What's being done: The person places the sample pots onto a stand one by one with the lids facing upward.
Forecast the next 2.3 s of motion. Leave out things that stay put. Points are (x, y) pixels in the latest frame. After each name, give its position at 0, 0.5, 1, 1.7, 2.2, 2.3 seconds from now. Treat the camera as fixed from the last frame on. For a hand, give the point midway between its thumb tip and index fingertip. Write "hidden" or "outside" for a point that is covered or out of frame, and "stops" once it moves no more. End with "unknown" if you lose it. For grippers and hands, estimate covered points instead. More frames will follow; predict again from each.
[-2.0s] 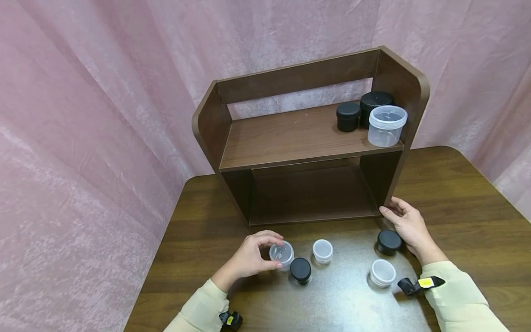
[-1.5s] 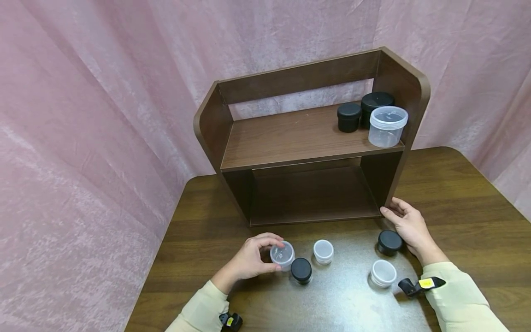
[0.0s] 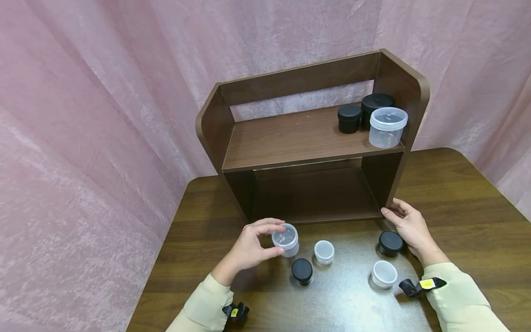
medium clear plastic pot with lid: (286, 240) (292, 230) (302, 214) (320, 181) (331, 148) (332, 143)
left hand: (283, 240) (289, 227) (298, 212) (315, 178) (326, 144) (328, 138)

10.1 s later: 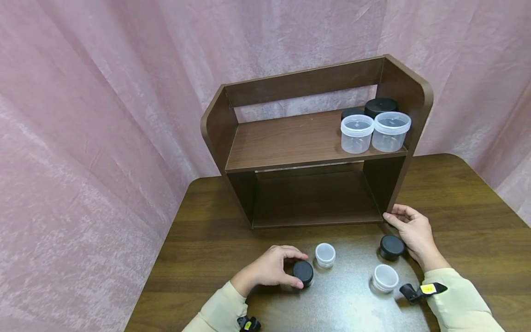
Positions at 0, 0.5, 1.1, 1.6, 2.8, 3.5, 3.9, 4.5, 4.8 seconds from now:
small black pot with lid: (303, 274) (302, 274) (301, 271) (300, 271) (300, 264) (304, 257) (304, 255) (301, 244) (303, 235)
left hand: (304, 271) (304, 272) (302, 269) (301, 269) (301, 261) (305, 255) (305, 252) (302, 242) (303, 233)

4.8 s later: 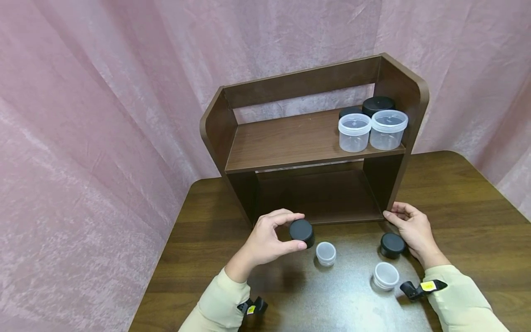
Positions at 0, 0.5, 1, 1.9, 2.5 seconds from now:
small black pot with lid: (302, 233) (303, 204) (307, 172) (310, 130) (325, 126)
left hand: (303, 232) (304, 203) (308, 169) (309, 124) (322, 118)

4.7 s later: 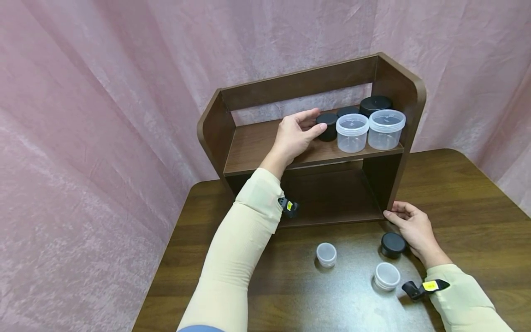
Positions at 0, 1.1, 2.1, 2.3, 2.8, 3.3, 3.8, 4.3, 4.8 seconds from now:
left hand: (321, 118) (315, 127) (313, 163) (313, 174) (310, 199) (313, 217) (315, 237) (319, 246) (323, 251)

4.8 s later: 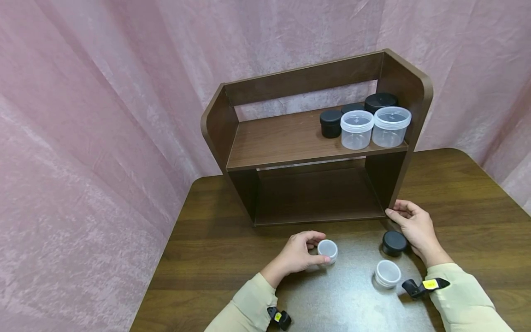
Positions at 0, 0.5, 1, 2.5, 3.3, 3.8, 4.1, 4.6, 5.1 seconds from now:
small translucent white pot with lid: (328, 251) (328, 251) (328, 251) (325, 248) (321, 234) (319, 223) (318, 216) (318, 197) (314, 180)
left hand: (325, 248) (325, 250) (325, 250) (323, 248) (320, 232) (316, 220) (313, 213) (312, 195) (309, 177)

